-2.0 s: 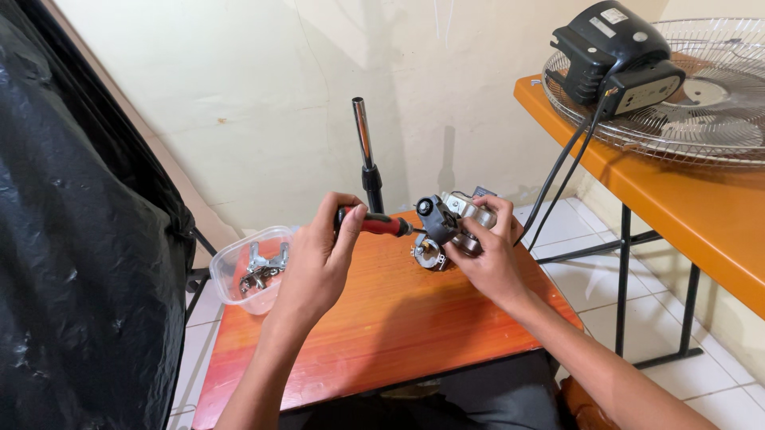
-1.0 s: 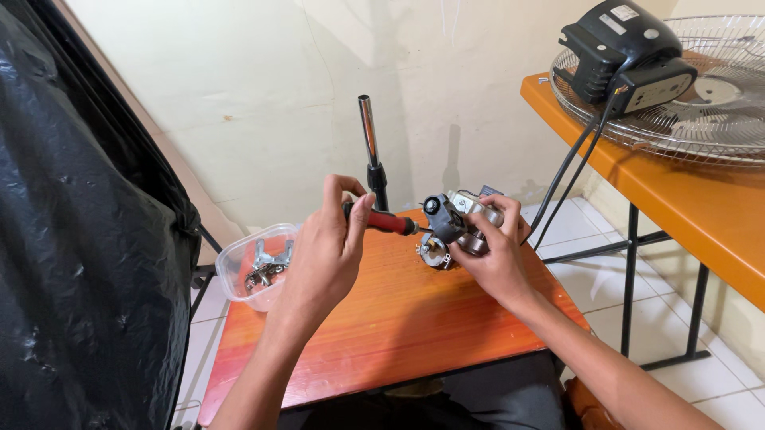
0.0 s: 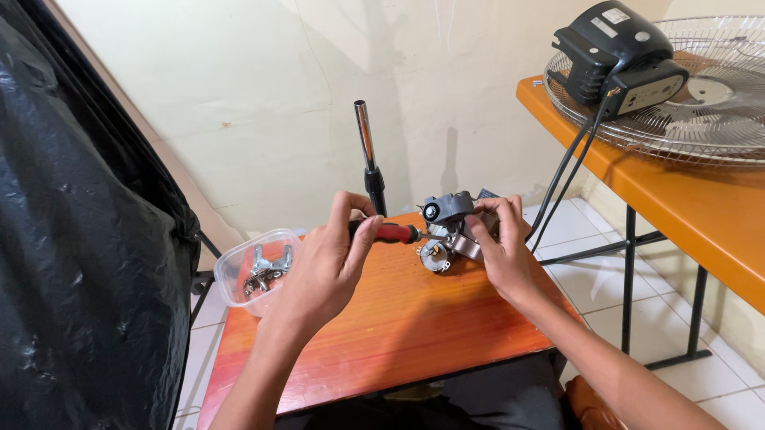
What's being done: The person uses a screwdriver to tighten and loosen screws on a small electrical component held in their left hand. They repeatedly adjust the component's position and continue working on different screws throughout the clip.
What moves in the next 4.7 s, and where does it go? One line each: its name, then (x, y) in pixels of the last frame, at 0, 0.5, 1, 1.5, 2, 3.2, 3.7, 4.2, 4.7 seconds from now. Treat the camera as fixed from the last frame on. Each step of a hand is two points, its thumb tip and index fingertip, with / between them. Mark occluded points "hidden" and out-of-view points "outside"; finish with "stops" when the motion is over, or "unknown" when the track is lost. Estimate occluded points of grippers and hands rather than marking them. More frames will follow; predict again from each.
red and black screwdriver: (393, 233) (393, 238) (386, 236) (372, 233) (373, 231) stops
left hand: (372, 220)/(365, 217) (373, 218)/(360, 217) (363, 216)/(357, 225) (342, 218)/(345, 226) (343, 218)/(344, 227) (337, 212)/(341, 221) (340, 208)/(340, 222) (346, 227)/(366, 206) (355, 214)/(343, 206)
right hand: (468, 217)/(475, 213) (467, 215)/(472, 217) (468, 218)/(473, 224) (449, 236)/(452, 240) (438, 257)/(418, 249) (437, 247)/(425, 222) stops

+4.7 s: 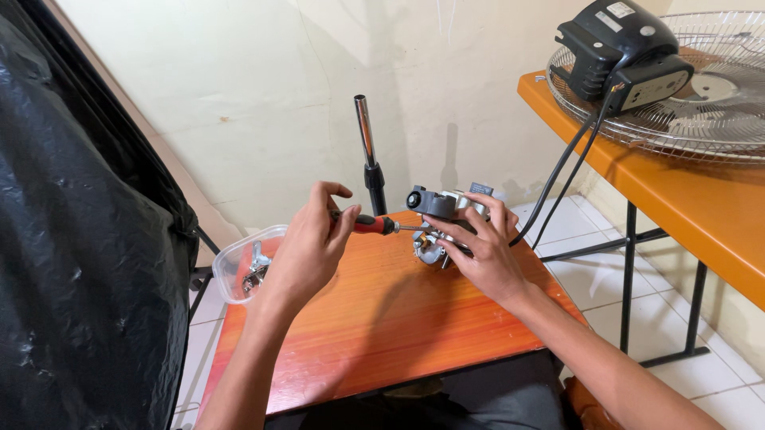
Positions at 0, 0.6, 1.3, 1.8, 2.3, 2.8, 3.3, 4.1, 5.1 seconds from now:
red and black screwdriver: (377, 225) (376, 216) (382, 219) (383, 219) (389, 211) (393, 213) (390, 216) (400, 210) (403, 208)
left hand: (355, 209)/(342, 201) (362, 210)/(347, 208) (370, 217)/(384, 188) (371, 220)/(372, 186) (370, 195)/(371, 190) (379, 209)/(397, 175) (377, 191)/(360, 169) (391, 204)/(387, 188) (395, 182)/(379, 170)

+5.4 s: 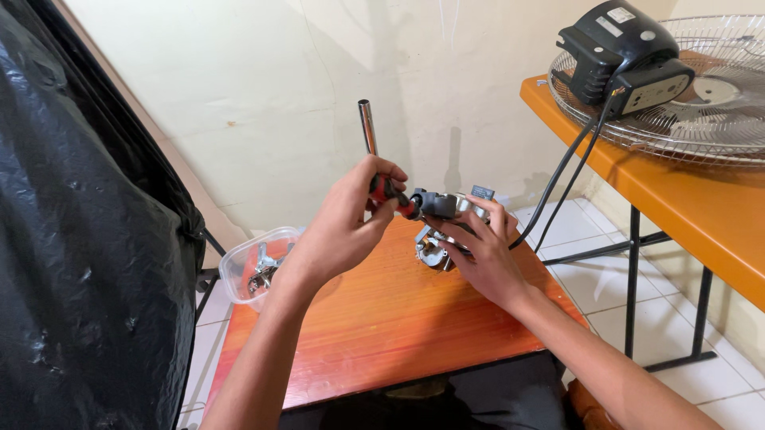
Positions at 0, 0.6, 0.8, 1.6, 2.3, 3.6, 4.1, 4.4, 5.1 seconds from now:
red and black screwdriver: (400, 201) (400, 209) (388, 217) (400, 217) (392, 214) (389, 214) (395, 207) (398, 206) (386, 196)
left hand: (398, 196)/(400, 178) (392, 194)/(401, 172) (375, 190)/(353, 206) (400, 217)/(397, 196) (413, 224)/(405, 193) (368, 185)/(359, 187) (389, 181)/(378, 168) (392, 193)/(374, 177) (380, 183)/(365, 157)
right hand: (441, 245)/(433, 223) (443, 243)/(431, 222) (444, 245)/(431, 221) (442, 245)/(428, 220) (443, 246)/(429, 222) (443, 244)/(430, 219) (444, 237)/(433, 217) (445, 227)/(434, 210) (429, 214)/(429, 196)

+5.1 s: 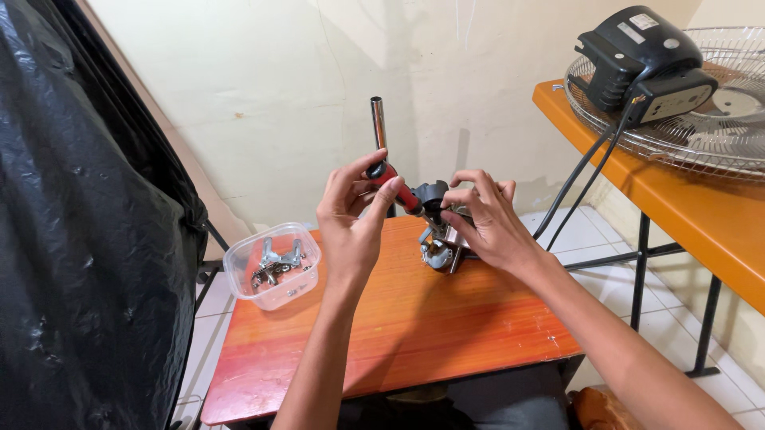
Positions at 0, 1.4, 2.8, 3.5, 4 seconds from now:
red and black screwdriver: (403, 195) (387, 219) (414, 225) (419, 219) (421, 229)
left hand: (397, 181)/(383, 154) (371, 189)/(364, 194) (416, 237)/(428, 223) (424, 234)/(431, 223) (422, 235)/(426, 228)
right hand: (443, 215)/(444, 197) (456, 182)/(453, 184) (472, 188)/(466, 191) (473, 191)/(467, 197) (471, 193)/(465, 199)

